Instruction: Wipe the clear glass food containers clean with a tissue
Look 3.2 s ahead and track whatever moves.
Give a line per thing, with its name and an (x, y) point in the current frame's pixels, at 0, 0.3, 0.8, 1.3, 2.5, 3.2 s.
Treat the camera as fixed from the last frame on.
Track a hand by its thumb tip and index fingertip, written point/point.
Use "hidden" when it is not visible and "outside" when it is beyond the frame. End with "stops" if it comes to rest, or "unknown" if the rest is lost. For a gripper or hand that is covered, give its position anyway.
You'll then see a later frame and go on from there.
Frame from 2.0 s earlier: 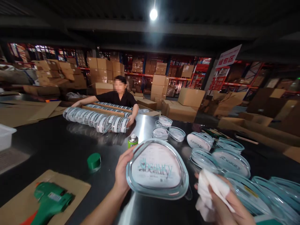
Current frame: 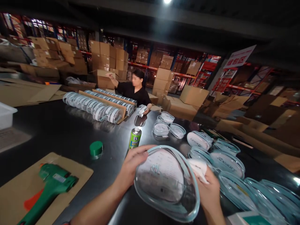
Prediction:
clear oval container with teal rim: (165, 182) (165, 183) (166, 203) (174, 203) (160, 196) (194, 178)
white tissue: (199, 170) (199, 170) (197, 176) (206, 172) (202, 194) outside
left hand: (148, 151)/(155, 147) (148, 151)/(154, 147) (154, 165)/(166, 164) (157, 159)/(165, 159) (146, 153)/(154, 152) (176, 158)/(170, 140)
right hand: (187, 168)/(187, 164) (188, 167)/(188, 162) (187, 172)/(185, 170) (191, 168)/(193, 166) (183, 177)/(185, 191) (217, 193)/(210, 202)

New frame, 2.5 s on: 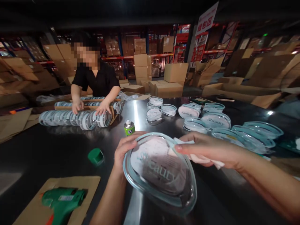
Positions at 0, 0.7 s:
clear oval container with teal rim: (160, 172) (187, 145)
white tissue: (195, 155) (233, 181)
left hand: (137, 141)/(145, 137) (167, 134)/(159, 120)
right hand: (175, 148)/(181, 159) (207, 149)/(205, 158)

